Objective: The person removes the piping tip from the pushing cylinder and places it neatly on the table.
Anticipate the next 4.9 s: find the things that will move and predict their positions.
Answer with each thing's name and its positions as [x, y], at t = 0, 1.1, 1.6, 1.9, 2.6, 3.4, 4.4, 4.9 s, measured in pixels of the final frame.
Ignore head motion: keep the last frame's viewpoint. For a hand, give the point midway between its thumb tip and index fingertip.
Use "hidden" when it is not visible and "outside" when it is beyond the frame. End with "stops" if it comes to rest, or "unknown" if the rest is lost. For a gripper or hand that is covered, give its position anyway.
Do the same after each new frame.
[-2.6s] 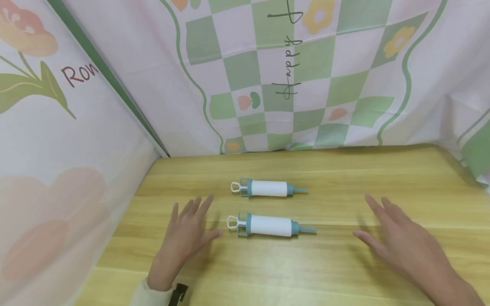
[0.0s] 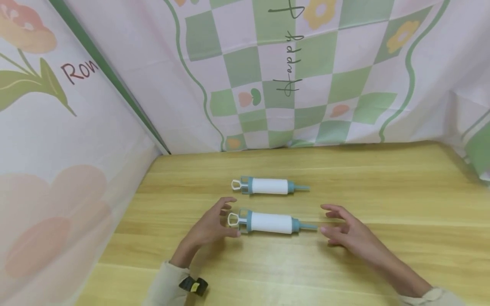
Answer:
white piping syringe cylinder with teal handle: [266, 223] [266, 223] [266, 223] [266, 221] [268, 223] [272, 217] stops
long teal piping tip: [308, 226] [308, 226] [308, 226] [307, 226] [310, 226] [317, 217] [329, 217] [327, 219]
teal screw collar ring: [296, 225] [296, 225] [296, 225] [295, 225] [297, 225] [305, 217] [313, 216] [311, 218]
left hand: [249, 215] [260, 217] [262, 218] [261, 218] [262, 222] [265, 216] [268, 216] [264, 218]
right hand: [333, 216] [317, 220] [309, 220] [306, 222] [307, 223] [313, 213] [323, 211] [320, 216]

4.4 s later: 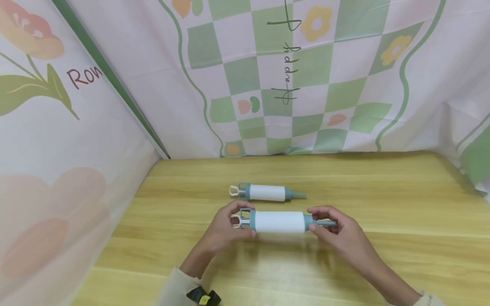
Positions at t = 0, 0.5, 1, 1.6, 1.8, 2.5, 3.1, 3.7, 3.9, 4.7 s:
right hand: [319, 217] [315, 222] [314, 224] [315, 221] [315, 222] [313, 224] [317, 219] [317, 222] [317, 223] [316, 228]

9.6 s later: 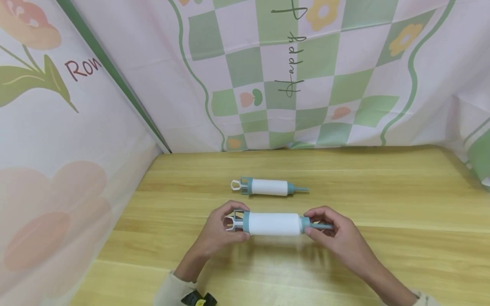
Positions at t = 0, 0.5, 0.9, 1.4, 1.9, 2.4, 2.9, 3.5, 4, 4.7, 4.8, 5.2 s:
white piping syringe cylinder with teal handle: [268, 224] [265, 223] [264, 221] [265, 226] [268, 226] [270, 230] [268, 231] [272, 234] stops
left hand: [258, 223] [256, 222] [254, 222] [255, 226] [257, 228] [258, 232] [257, 233] [259, 231] [264, 221] [291, 224] [296, 225] [308, 228]
right hand: [315, 222] [317, 222] [321, 221] [323, 222] [325, 223] [325, 224] [324, 225] [322, 225] [321, 225] stops

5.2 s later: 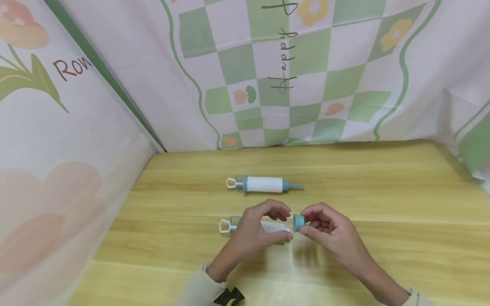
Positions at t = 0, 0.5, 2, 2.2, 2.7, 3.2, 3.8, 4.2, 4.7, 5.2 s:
long teal piping tip: [309, 224] [308, 225] [302, 214] [302, 214] [300, 215] [297, 216] stops
teal screw collar ring: [299, 222] [297, 224] [290, 211] [289, 211] stops
left hand: [301, 224] [306, 226] [299, 213] stops
right hand: [312, 222] [311, 223] [321, 217] [321, 217] [317, 216] [315, 217] unknown

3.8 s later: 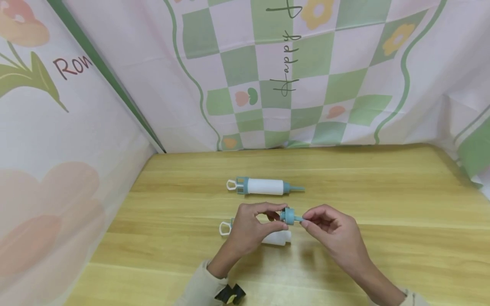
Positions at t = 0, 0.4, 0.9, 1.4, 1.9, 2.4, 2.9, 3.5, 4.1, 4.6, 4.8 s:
long teal piping tip: [297, 218] [296, 218] [297, 219] [297, 218] [299, 220] [293, 219] [294, 218] [298, 220] [307, 225] [323, 230] [332, 237]
teal screw collar ring: [289, 216] [289, 216] [290, 216] [291, 218] [293, 219] [300, 218] [302, 218] [318, 218] [337, 221] [366, 232] [373, 234]
left hand: [299, 217] [298, 216] [298, 216] [300, 219] [302, 221] [301, 222] [300, 220] [302, 222] [309, 229] [325, 235] [335, 242]

